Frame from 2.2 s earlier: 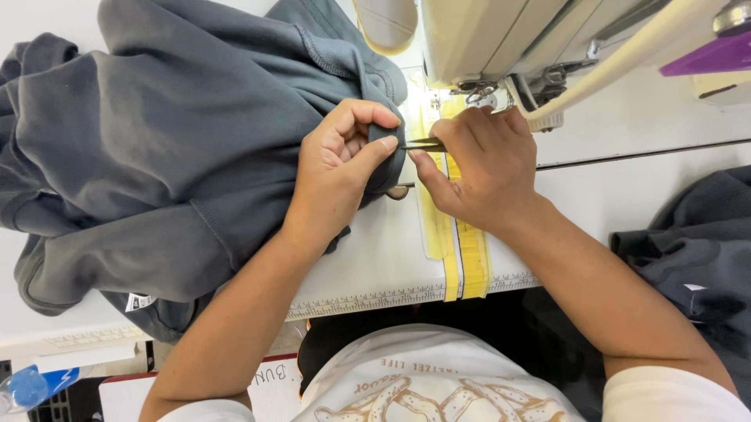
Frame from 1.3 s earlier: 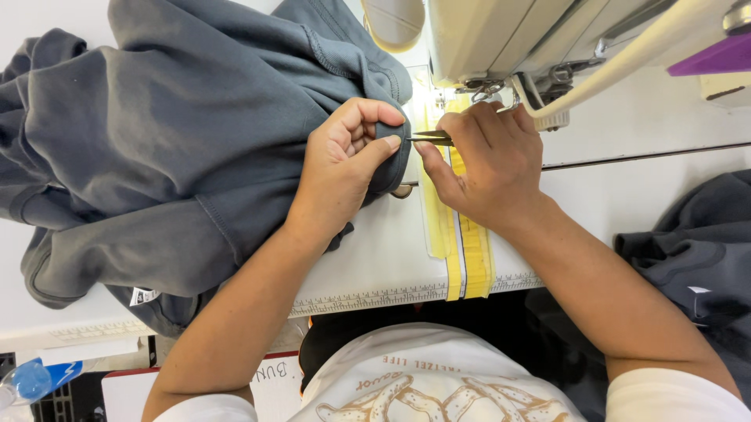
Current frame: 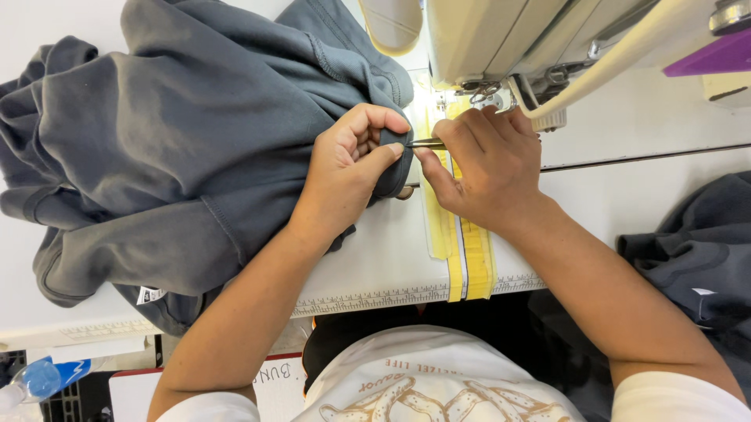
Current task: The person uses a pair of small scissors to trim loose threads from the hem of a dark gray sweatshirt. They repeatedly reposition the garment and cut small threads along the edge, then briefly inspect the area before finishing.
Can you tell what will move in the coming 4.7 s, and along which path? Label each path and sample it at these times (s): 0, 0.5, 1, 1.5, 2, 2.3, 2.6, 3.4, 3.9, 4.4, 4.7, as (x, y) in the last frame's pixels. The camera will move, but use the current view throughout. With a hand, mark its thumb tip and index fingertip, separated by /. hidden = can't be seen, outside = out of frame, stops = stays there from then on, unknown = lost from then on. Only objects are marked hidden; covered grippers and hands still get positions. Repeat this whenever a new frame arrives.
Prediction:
small black thread scissors: (437, 144) (429, 148) (429, 145) (426, 149) (425, 149) stops
left hand: (409, 149)/(416, 126) (408, 162)/(417, 130) (394, 151)/(398, 122) (392, 151)/(398, 121) (393, 152)/(400, 122) (397, 154)/(405, 123) (395, 151)/(402, 120) (395, 147)/(398, 119) (392, 145)/(398, 121) (396, 146)/(402, 124) (388, 150)/(396, 126)
right hand: (426, 149)/(439, 134) (426, 153)/(426, 144) (425, 152)/(432, 140) (424, 155)/(431, 142) (425, 156)/(433, 141) (423, 156)/(428, 144) (424, 150)/(428, 149) (422, 155)/(433, 142) (421, 154)/(429, 143) stops

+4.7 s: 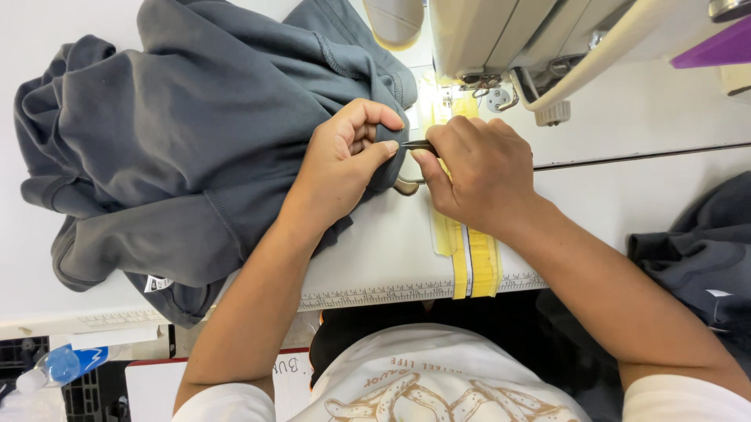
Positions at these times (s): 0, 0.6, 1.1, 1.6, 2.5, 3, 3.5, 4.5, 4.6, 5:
dark gray sweatshirt: (218, 140) (218, 140) (222, 141) (217, 169) (205, 204) (203, 204) (215, 182) (216, 106) stops
small black thread scissors: (425, 145) (420, 148) (421, 147) (422, 169) (424, 217) (426, 221) (439, 192) (436, 128) (439, 127) (443, 124)
left hand: (393, 147)/(401, 122) (391, 146)/(395, 122) (393, 145)/(397, 121) (361, 198)/(362, 164) (358, 255)/(365, 227) (355, 251)/(361, 232) (377, 195)/(382, 185) (395, 110)/(396, 85) (398, 117)/(399, 87) (397, 119)/(402, 89)
right hand: (425, 153)/(434, 146) (424, 157)/(434, 145) (421, 154)/(432, 145) (382, 202)/(380, 170) (391, 230)/(392, 250) (393, 228)/(396, 250) (414, 199)/(412, 216) (419, 136)/(434, 109) (423, 136)/(440, 108) (427, 130)/(446, 109)

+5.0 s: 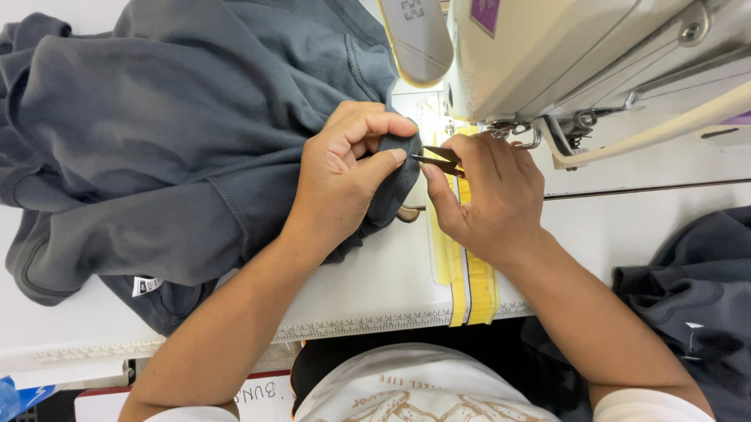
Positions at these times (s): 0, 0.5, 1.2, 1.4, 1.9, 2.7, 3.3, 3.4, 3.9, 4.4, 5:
small black thread scissors: (446, 161) (443, 160) (433, 159) (433, 156) (436, 155) (439, 150) (445, 147) (445, 146) (447, 149) (435, 160) (431, 162)
left hand: (401, 153)/(408, 125) (403, 156)/(414, 127) (399, 148)/(411, 120) (403, 154)/(418, 123) (399, 152)/(411, 121) (409, 161)/(420, 122) (411, 162)/(424, 125) (411, 162)/(424, 125) (413, 161)/(421, 117) (396, 155)/(401, 96) (394, 158)/(397, 89)
right hand: (429, 165)/(449, 146) (427, 163)/(446, 150) (426, 167)/(433, 152) (434, 160)/(437, 156) (433, 159)/(440, 152) (436, 155)/(445, 151) (447, 151)/(450, 150) (444, 151)/(452, 148) (445, 155)/(448, 151) (428, 169)/(436, 159) (428, 169)/(436, 156)

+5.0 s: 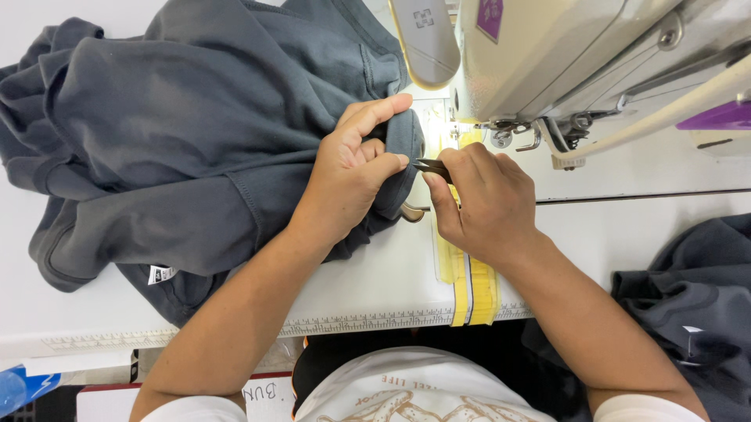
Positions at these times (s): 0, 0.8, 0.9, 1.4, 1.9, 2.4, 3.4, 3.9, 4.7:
left hand: (402, 162)/(406, 96) (403, 168)/(411, 104) (404, 168)/(412, 105) (403, 168)/(412, 101) (403, 170)/(412, 104) (406, 169)/(416, 107) (413, 171)/(428, 130) stops
right hand: (434, 173)/(441, 161) (431, 176)/(437, 171) (432, 174)/(436, 171) (434, 177)/(439, 167) (435, 178)/(441, 169) (438, 182)/(441, 177) (436, 175)/(445, 166) (435, 176)/(444, 166) (435, 177)/(437, 175)

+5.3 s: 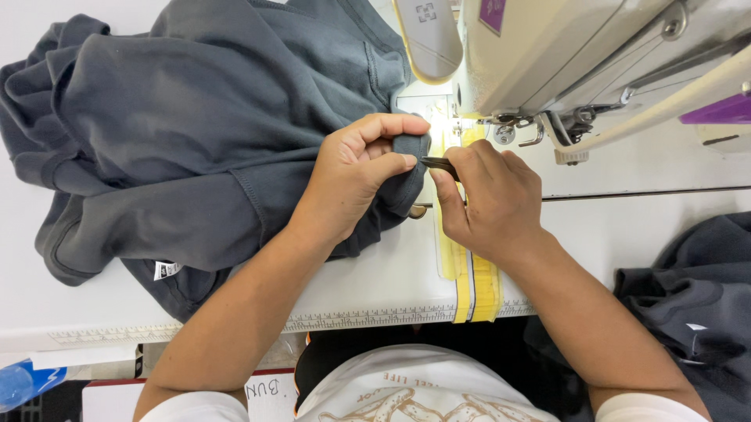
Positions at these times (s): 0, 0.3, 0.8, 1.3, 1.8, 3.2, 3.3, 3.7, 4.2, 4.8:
left hand: (422, 168)/(433, 129) (420, 168)/(432, 128) (426, 175)/(445, 133) (412, 160)/(422, 129) (416, 159)/(427, 130) (426, 163)/(441, 131) (422, 164)/(436, 139) (401, 150)/(422, 133) (405, 160)/(417, 109) (406, 163)/(418, 109)
right hand: (442, 170)/(449, 164) (438, 170)/(448, 164) (439, 175)/(444, 169) (442, 173)/(446, 170) (442, 173)/(450, 165) (436, 164)/(438, 170) (440, 164)/(441, 176) (449, 159)/(449, 173) (431, 177)/(438, 147) (429, 174)/(441, 155)

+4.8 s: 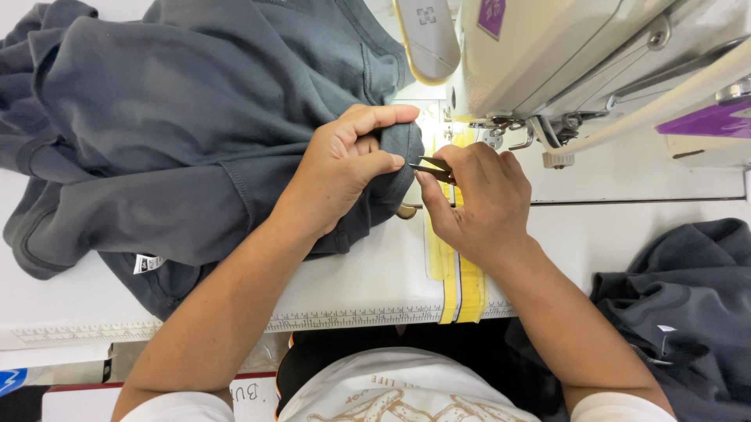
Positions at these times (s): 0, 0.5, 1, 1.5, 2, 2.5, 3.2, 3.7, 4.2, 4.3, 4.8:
left hand: (399, 164)/(412, 112) (399, 165)/(413, 112) (404, 175)/(426, 113) (398, 172)/(421, 117) (413, 172)/(428, 121) (410, 175)/(426, 122) (402, 173)/(420, 124) (407, 166)/(423, 121) (406, 165)/(419, 125) (411, 171)/(425, 126) (405, 171)/(423, 129)
right hand: (420, 177)/(432, 158) (422, 174)/(435, 159) (424, 178)/(434, 164) (428, 177)/(427, 172) stops

